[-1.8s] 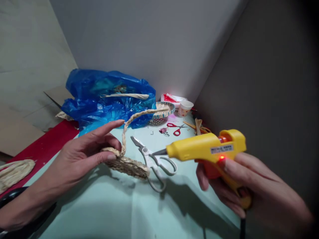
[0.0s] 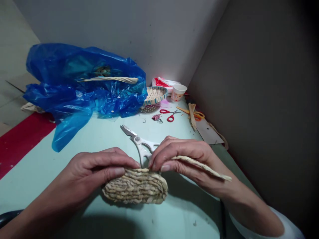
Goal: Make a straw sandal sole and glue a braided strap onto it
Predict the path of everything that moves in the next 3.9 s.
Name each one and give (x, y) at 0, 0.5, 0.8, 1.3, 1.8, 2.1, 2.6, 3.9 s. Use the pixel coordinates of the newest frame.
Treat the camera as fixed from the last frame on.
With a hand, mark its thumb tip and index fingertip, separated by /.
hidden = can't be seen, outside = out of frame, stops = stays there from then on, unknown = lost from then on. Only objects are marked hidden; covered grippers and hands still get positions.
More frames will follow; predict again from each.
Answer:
woven straw sandal sole with braided tail: (136, 187) (128, 180) (124, 177) (128, 178) (128, 187) (124, 202) (123, 207) (128, 190)
left hand: (130, 165)/(137, 170) (126, 160)/(133, 163) (125, 156)/(134, 159) (131, 163)/(138, 158) (133, 160)/(140, 165) (136, 170)/(137, 178) (136, 178)/(132, 184) (142, 177)/(145, 172)
right hand: (160, 169)/(154, 174) (154, 175)/(147, 152) (147, 195)/(143, 147) (147, 192)/(148, 156) (151, 196)/(148, 156) (152, 211)/(146, 166) (150, 213)/(145, 169) (149, 203)/(145, 168)

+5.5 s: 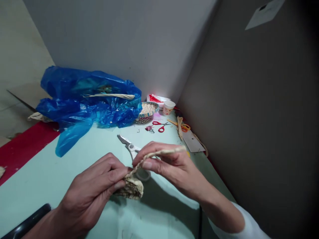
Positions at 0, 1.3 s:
woven straw sandal sole with braided tail: (129, 187) (111, 170)
right hand: (139, 165)/(133, 169) (181, 167)/(189, 171)

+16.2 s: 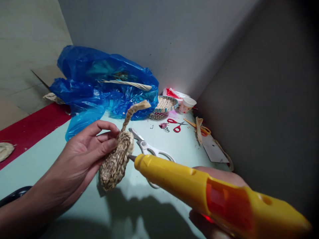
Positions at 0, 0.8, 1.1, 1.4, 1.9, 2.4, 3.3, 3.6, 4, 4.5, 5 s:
woven straw sandal sole with braided tail: hidden (115, 163) (114, 162) (116, 168) (125, 186) (135, 185) (129, 180) (128, 179) (128, 180) (127, 201) (127, 198)
yellow hot glue gun: hidden hidden (224, 143) (205, 162) (205, 170) (220, 166) stops

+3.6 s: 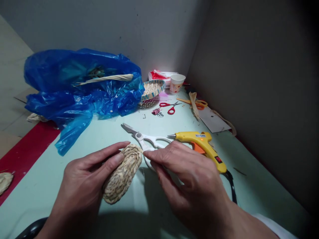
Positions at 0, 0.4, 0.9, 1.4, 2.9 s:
woven straw sandal sole with braided tail: (123, 174) (123, 174) (126, 194) (126, 191) (115, 189)
left hand: (129, 151)/(124, 144) (130, 148)/(124, 139) (136, 153)/(131, 152) (134, 153)/(128, 153) (110, 141)/(110, 138)
right hand: (156, 162)/(142, 162) (148, 164)/(137, 156) (148, 168)/(135, 167) (143, 168)/(139, 168) (205, 140)/(203, 142)

